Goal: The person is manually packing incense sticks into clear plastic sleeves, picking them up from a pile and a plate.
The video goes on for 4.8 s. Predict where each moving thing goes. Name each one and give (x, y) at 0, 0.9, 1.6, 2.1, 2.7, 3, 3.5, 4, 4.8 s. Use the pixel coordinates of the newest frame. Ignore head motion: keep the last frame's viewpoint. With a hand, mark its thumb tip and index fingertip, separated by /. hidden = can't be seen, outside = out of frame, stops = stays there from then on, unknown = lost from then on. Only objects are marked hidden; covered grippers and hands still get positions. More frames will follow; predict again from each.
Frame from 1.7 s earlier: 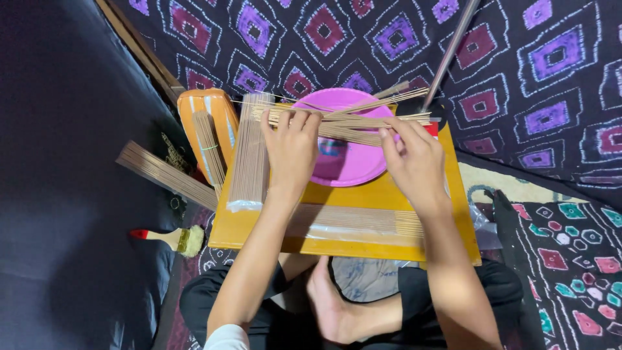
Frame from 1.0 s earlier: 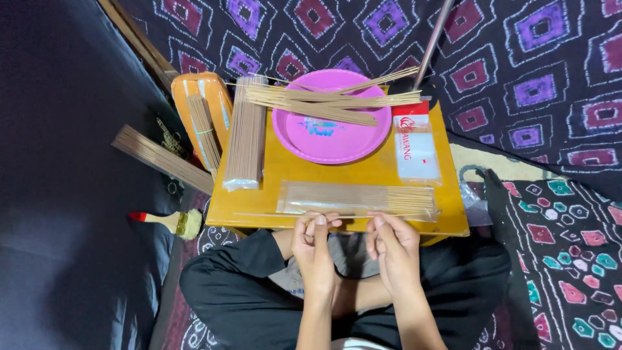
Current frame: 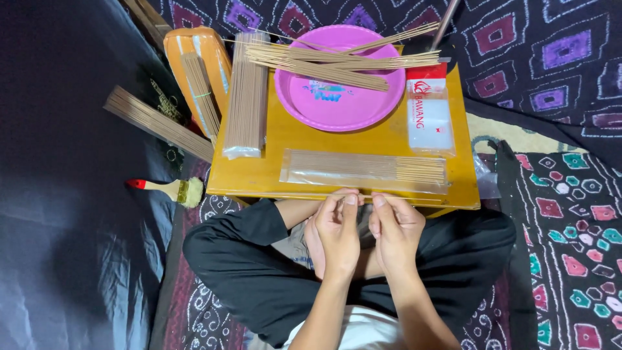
single incense stick: (363, 196) (372, 194) (389, 189) (409, 195) (431, 191) (429, 189) (434, 194) (414, 193) (531, 213)
left hand: (355, 197)/(363, 194) (353, 193)/(360, 191) (353, 192)/(355, 190) (353, 191)/(357, 191) (346, 190)/(352, 190) (339, 189)/(348, 188) (330, 187)/(340, 185) (356, 191)/(361, 189) (417, 203)/(420, 195)
right hand: (379, 199)/(375, 189) (388, 193)/(378, 187) (391, 190)/(383, 187) (390, 194)/(381, 189) (409, 191)/(395, 187) (407, 189)/(396, 186) (414, 187)/(400, 185) (419, 191)/(403, 188) (512, 209)/(499, 206)

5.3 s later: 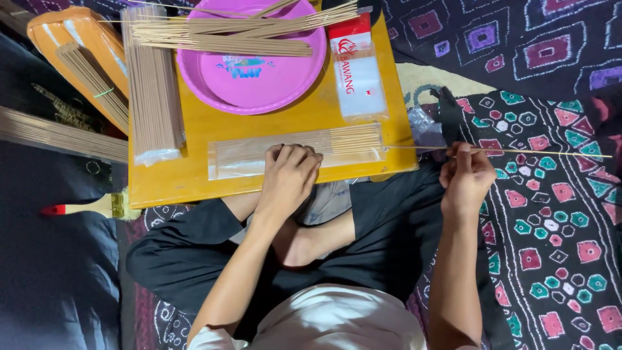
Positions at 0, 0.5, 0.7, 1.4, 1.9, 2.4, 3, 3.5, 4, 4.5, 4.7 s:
single incense stick: (498, 150) (479, 145) (456, 145) (433, 148) (423, 147) (402, 146) (388, 148) (364, 151) (355, 151) (332, 156) (316, 158)
left hand: (319, 162)/(319, 161) (319, 165)/(321, 163) (319, 168)/(320, 167) (328, 182)/(322, 162) (327, 179)/(324, 160) (328, 179)/(325, 161) (320, 172)/(324, 160) (316, 170)/(325, 159) stops
right hand: (468, 146)/(456, 146) (447, 145)/(438, 147) (429, 147)/(421, 147) (401, 147)/(395, 149) (392, 148)/(387, 152) (417, 142)/(408, 143) (427, 141)/(411, 141) (420, 141)/(402, 144) (424, 136)/(409, 141) (420, 138)/(402, 141) (407, 141)/(392, 145)

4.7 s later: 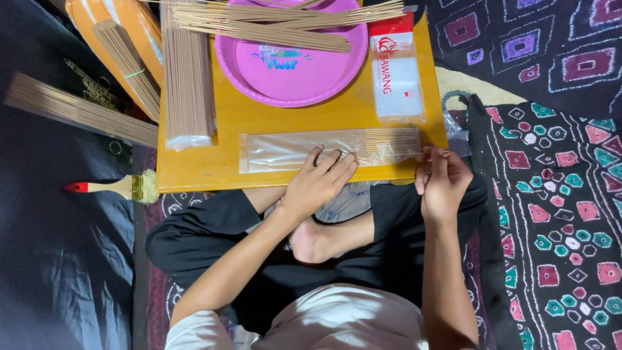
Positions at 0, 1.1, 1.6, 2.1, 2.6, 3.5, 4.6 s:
single incense stick: (345, 157) (332, 157) (331, 157) hidden hidden hidden hidden
left hand: (346, 169)/(356, 160) (346, 171)/(355, 160) (345, 170)/(355, 160) (347, 171)/(353, 161) (309, 178)/(293, 158) (275, 182)/(248, 162) (299, 158)/(276, 125)
right hand: (441, 149)/(425, 152) (421, 152)/(413, 147) (418, 154)/(411, 148) (370, 152)/(363, 151) (362, 149)/(362, 154) (365, 150)/(358, 146) (328, 151)/(348, 116)

